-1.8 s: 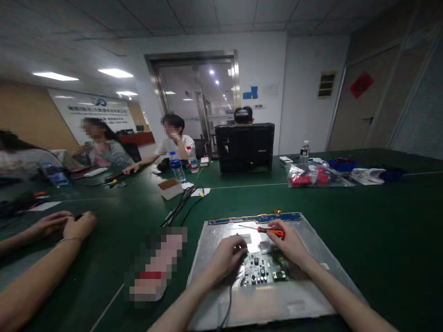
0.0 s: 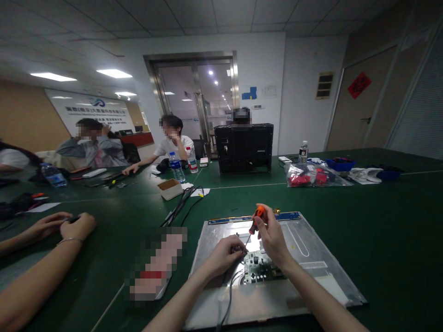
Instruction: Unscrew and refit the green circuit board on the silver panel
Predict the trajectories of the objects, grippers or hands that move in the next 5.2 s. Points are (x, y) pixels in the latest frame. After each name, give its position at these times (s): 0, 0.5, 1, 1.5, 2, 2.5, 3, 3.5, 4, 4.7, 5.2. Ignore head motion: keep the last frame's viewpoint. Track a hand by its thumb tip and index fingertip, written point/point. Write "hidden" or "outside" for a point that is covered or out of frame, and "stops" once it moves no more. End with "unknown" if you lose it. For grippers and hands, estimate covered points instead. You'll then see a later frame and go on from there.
orange-handled screwdriver: (255, 224) (252, 227) (252, 227) (251, 228) stops
right hand: (256, 216)/(256, 208) (253, 222)/(252, 210) (252, 222)/(251, 210) (251, 225)/(249, 211) (248, 229)/(247, 209) stops

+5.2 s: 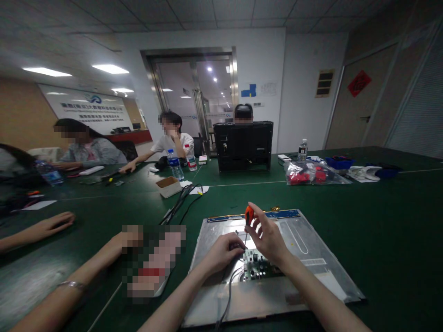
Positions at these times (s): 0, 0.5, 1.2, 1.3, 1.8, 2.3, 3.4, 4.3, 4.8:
right hand: (249, 228)/(249, 205) (248, 228)/(248, 205) (247, 229)/(246, 206) (247, 229)/(247, 205) (247, 228)/(247, 206) (248, 229)/(246, 208) (249, 225)/(247, 208) (239, 223)/(243, 215) (240, 213)/(244, 219)

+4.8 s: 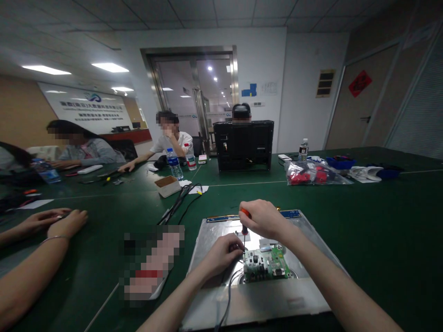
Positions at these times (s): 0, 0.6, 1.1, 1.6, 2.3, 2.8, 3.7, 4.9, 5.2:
right hand: (240, 214)/(244, 220) (244, 209)/(249, 216) (235, 216)/(244, 218) (231, 225)/(247, 222) (240, 226)/(244, 219) (235, 231)/(243, 218) (246, 228)/(243, 219) (233, 229)/(240, 213) (233, 219)/(244, 222)

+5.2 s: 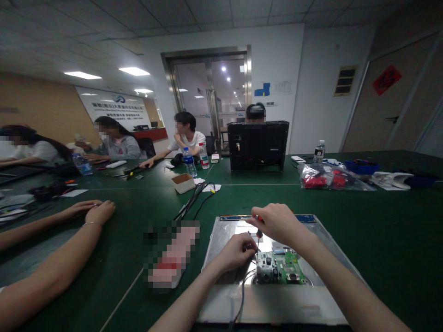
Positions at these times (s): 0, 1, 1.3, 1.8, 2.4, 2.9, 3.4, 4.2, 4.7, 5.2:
right hand: (249, 219)/(258, 222) (254, 229)/(258, 221) (258, 224)/(258, 218) (252, 222)/(257, 225) (258, 227)/(258, 218) (257, 222)/(260, 220) (255, 225)/(257, 221) (257, 232)/(257, 219) (260, 226)/(256, 217) (252, 222)/(259, 222)

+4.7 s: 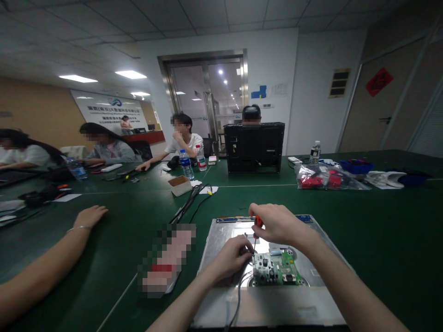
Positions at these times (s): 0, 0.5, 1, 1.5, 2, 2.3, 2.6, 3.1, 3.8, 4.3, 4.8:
right hand: (256, 227)/(252, 219) (248, 224)/(255, 224) (245, 226)/(253, 222) (247, 231)/(251, 220) (254, 225)/(253, 218) (258, 229)/(253, 220) (246, 227)/(255, 222) (256, 229)/(256, 222) (248, 231)/(254, 220) (249, 230)/(253, 219) (252, 230)/(254, 221)

